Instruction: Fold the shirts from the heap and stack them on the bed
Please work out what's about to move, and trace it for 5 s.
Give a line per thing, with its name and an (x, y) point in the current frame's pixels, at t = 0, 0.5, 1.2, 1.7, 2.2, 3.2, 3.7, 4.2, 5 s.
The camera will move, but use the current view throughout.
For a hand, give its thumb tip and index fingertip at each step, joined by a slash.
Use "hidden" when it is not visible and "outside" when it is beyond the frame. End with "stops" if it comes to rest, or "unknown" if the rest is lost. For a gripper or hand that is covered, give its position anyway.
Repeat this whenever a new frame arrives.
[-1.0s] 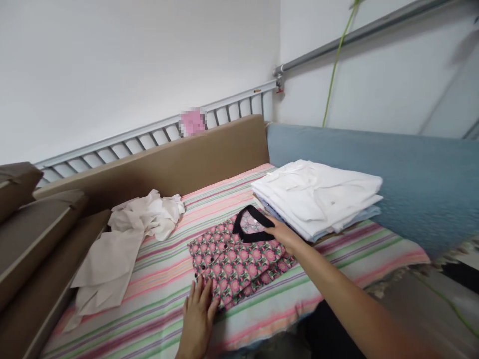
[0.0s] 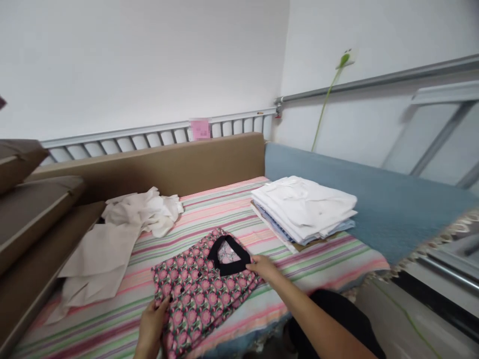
pink floral shirt with black collar: (206, 289) (204, 306) (196, 322) (210, 298) (221, 280) (222, 282) (227, 285) (227, 285) (223, 278)
left hand: (174, 293)/(170, 301) (170, 344)/(171, 342) (151, 334)/(152, 327) (153, 260)/(154, 259) (208, 326)/(204, 336) (189, 250)/(189, 259) (190, 247)/(190, 252) (186, 248)/(185, 252) (217, 273)/(211, 257)
right hand: (247, 266)/(247, 267) (250, 256)/(250, 253) (220, 334)/(213, 326) (224, 234)/(224, 237) (255, 279)/(253, 271) (233, 231)/(234, 233) (232, 228)/(235, 231) (232, 229)/(236, 232) (227, 259)/(227, 246)

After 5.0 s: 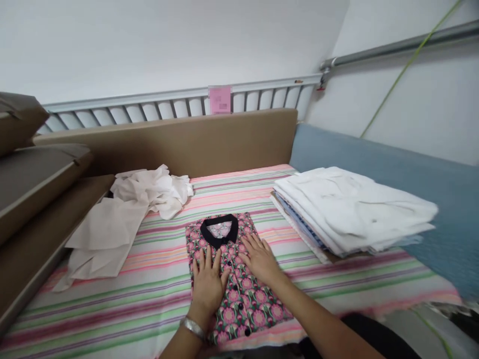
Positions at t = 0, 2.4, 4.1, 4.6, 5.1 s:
pink floral shirt with black collar: (234, 277) (315, 276) hidden (320, 193) (320, 193)
left hand: (227, 270)/(221, 251) (254, 236)/(246, 224) (187, 301)/(187, 280) (187, 298)/(186, 279) (116, 275)/(120, 267)
right hand: (240, 256)/(241, 240) (475, 272)/(406, 231) unknown

